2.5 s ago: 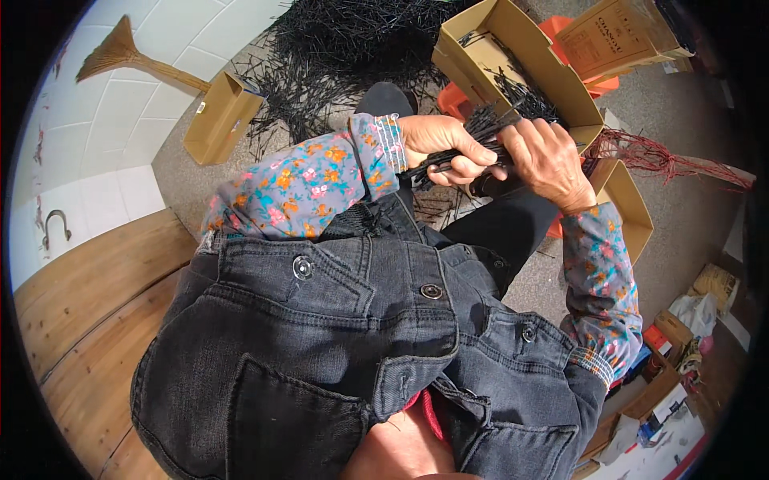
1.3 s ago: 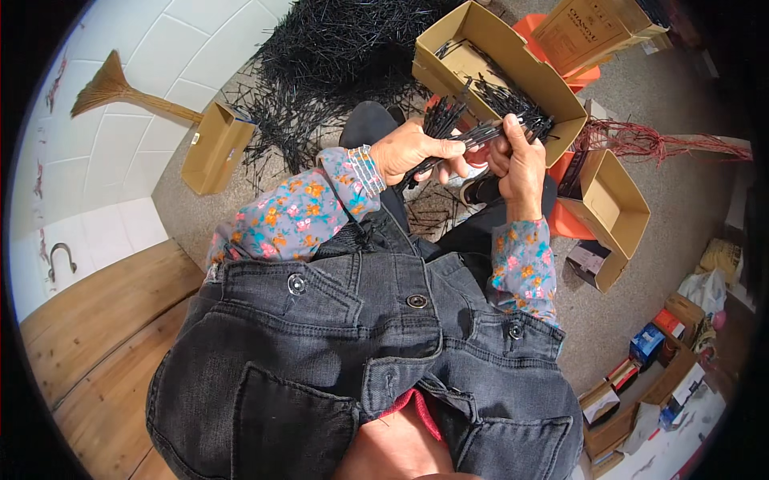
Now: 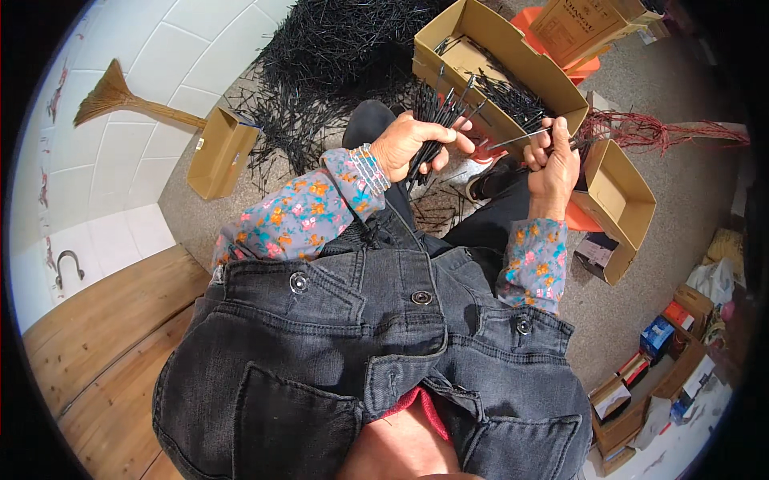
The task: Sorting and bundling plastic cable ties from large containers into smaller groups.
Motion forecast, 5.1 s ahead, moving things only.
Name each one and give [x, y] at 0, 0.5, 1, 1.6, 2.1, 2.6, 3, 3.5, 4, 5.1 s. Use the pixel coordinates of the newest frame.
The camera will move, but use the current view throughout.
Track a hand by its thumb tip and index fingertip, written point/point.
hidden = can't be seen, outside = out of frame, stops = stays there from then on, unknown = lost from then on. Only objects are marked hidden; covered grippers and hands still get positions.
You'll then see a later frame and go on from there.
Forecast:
large bundle of black cable ties: [435, 132] [434, 133] [434, 136] [438, 133] [429, 130] [437, 123] [417, 109] [420, 102] [427, 117] [422, 108]
few black cable ties: [536, 133] [516, 122] [523, 126] [518, 118] [511, 149] [495, 147] [503, 150] [521, 149] [483, 154] [490, 149]
left hand: [455, 133]/[467, 128] [459, 139]/[466, 138] [460, 132]/[471, 145] [454, 129]/[467, 141] [441, 111]/[459, 115] [466, 122]/[468, 135] [440, 88]/[451, 97] [445, 104]/[450, 112] [451, 109]/[457, 118] [448, 102]/[450, 110]
right hand: [562, 120]/[545, 123] [485, 112]/[482, 113] [500, 119]/[498, 125] [498, 103]/[493, 113] [511, 130]/[487, 123] [484, 134]/[472, 116] [483, 140]/[477, 126] [507, 135]/[498, 132] [487, 132]/[469, 126] [488, 143]/[479, 157]

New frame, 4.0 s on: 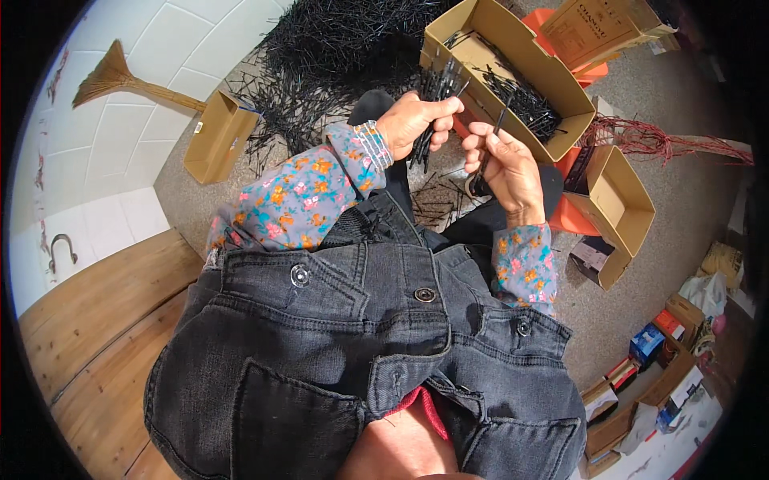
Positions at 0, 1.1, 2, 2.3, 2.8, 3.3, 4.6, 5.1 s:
large bundle of black cable ties: [434, 110] [429, 101] [441, 115] [391, 86] [372, 91] [392, 57] [378, 84] [378, 85]
pink plastic stool: hidden hidden hidden hidden [463, 230] [416, 239] [433, 210] [433, 210]
left hand: [459, 103]/[464, 113] [456, 97]/[457, 105] [465, 113]/[465, 124] [411, 70]/[419, 82] [378, 95]/[383, 100] [398, 62]/[402, 64] [394, 82]/[398, 86] [394, 82]/[396, 89]
right hand: [494, 130]/[475, 122] [494, 141]/[483, 154] [461, 137]/[453, 154] [430, 182]/[432, 177] [393, 257]/[398, 263] [425, 218]/[427, 217] [514, 75]/[522, 74] [513, 87]/[519, 83]

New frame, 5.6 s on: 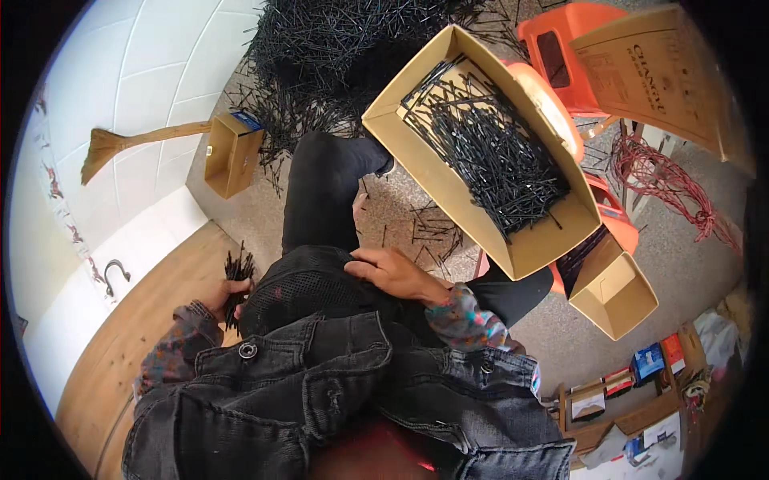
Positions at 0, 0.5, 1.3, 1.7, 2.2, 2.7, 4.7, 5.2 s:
large bundle of black cable ties: [237, 286] [262, 249] [287, 197] [287, 191] [277, 209] [339, 193] [397, 188] [405, 180]
loose handful of black cable ties: hidden hidden hidden [482, 120] [475, 111] [527, 179] hidden hidden
left hand: [249, 277]/[255, 285] [273, 244]/[274, 255] [305, 186]/[301, 195] [298, 177]/[303, 182] [291, 194]/[300, 194] [366, 190]/[380, 198] [412, 181]/[425, 168] [417, 182]/[438, 173]
right hand: [354, 272]/[353, 262] [417, 276]/[411, 264] [457, 141]/[464, 144] [459, 135]/[464, 133] [463, 132]/[474, 129] [558, 190]/[553, 196] [490, 209]/[457, 182] [439, 216]/[431, 191]

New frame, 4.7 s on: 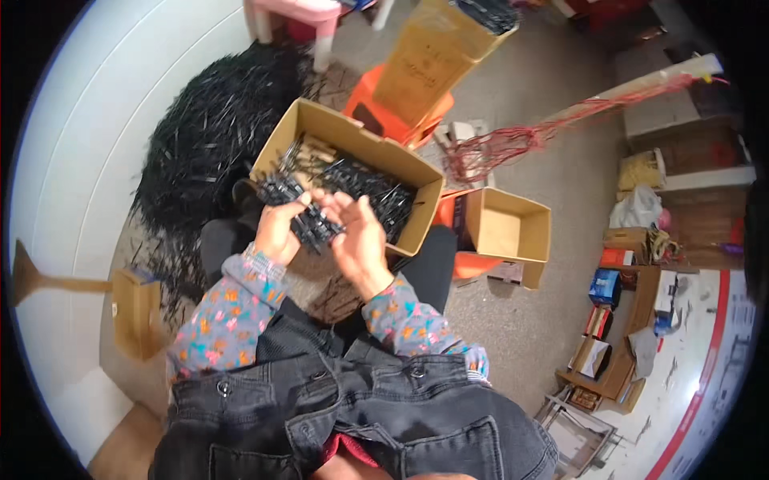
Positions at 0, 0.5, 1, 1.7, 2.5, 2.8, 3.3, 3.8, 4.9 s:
large bundle of black cable ties: [300, 212] [305, 197] [308, 200] [308, 198] [307, 210] [308, 207] [306, 207] [306, 210] [320, 249]
left hand: [310, 195]/[316, 185] [315, 187]/[327, 181] [319, 193]/[324, 179] [317, 192]/[325, 176] [311, 201]/[323, 172] [311, 195]/[323, 174] [304, 190]/[314, 176] [303, 191]/[311, 178] [342, 240]/[355, 239]
right hand: [374, 197]/[342, 195] [340, 212]/[327, 209] [331, 221]/[323, 223] [374, 192]/[337, 196] [355, 226]/[348, 233] [359, 222]/[351, 231] [373, 216]/[364, 219] [371, 213]/[367, 217] [336, 176]/[312, 186]

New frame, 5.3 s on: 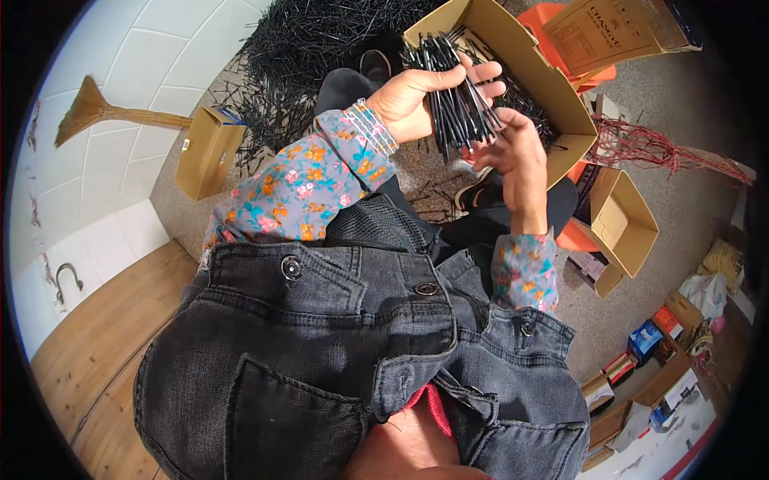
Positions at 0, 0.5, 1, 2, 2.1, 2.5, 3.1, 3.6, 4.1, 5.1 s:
large bundle of black cable ties: [451, 94] [455, 102] [452, 98] [460, 101] [458, 104] [482, 141] [479, 110] [472, 92] [465, 89] [463, 96]
left hand: [459, 69]/[475, 65] [456, 72]/[463, 63] [451, 69]/[464, 62] [480, 109]/[489, 98] [481, 109]/[490, 89] [465, 101]/[488, 129] [478, 156]/[496, 163] [479, 133]/[492, 131] [472, 127]/[480, 123] [468, 130]/[480, 127]
right hand: [524, 121]/[494, 110] [510, 124]/[498, 133] [485, 138]/[497, 125] [438, 143]/[442, 121] [441, 151]/[442, 135] [508, 118]/[505, 94] [554, 83]/[561, 54] [513, 105]/[518, 95] [551, 108]/[555, 90] [553, 89]/[543, 82]

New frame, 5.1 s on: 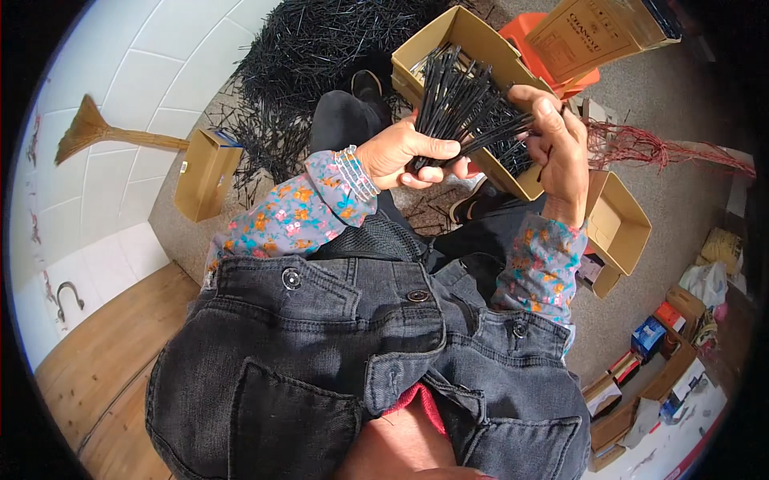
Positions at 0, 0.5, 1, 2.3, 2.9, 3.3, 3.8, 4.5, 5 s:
large bundle of black cable ties: [452, 115] [458, 115] [459, 113] [457, 122] [463, 123] [464, 128] [467, 140] [467, 140] [465, 132]
single black cable tie: hidden [546, 152] [554, 152] [556, 146] [580, 151] [577, 132] [532, 105] [534, 117] [567, 111]
left hand: [457, 147]/[468, 143] [462, 151]/[475, 142] [462, 153]/[473, 146] [457, 162]/[469, 154] [460, 162]/[466, 157] [455, 168]/[466, 165] [455, 180]/[454, 192] [451, 185]/[456, 189] [444, 180]/[460, 176]
right hand: [535, 102]/[525, 97] [519, 117]/[518, 123] [544, 109]/[534, 111] [527, 107]/[521, 113] [549, 113]/[541, 109] [541, 97]/[534, 99] [488, 110]/[490, 109] [498, 117]/[495, 115] [545, 83]/[537, 91]

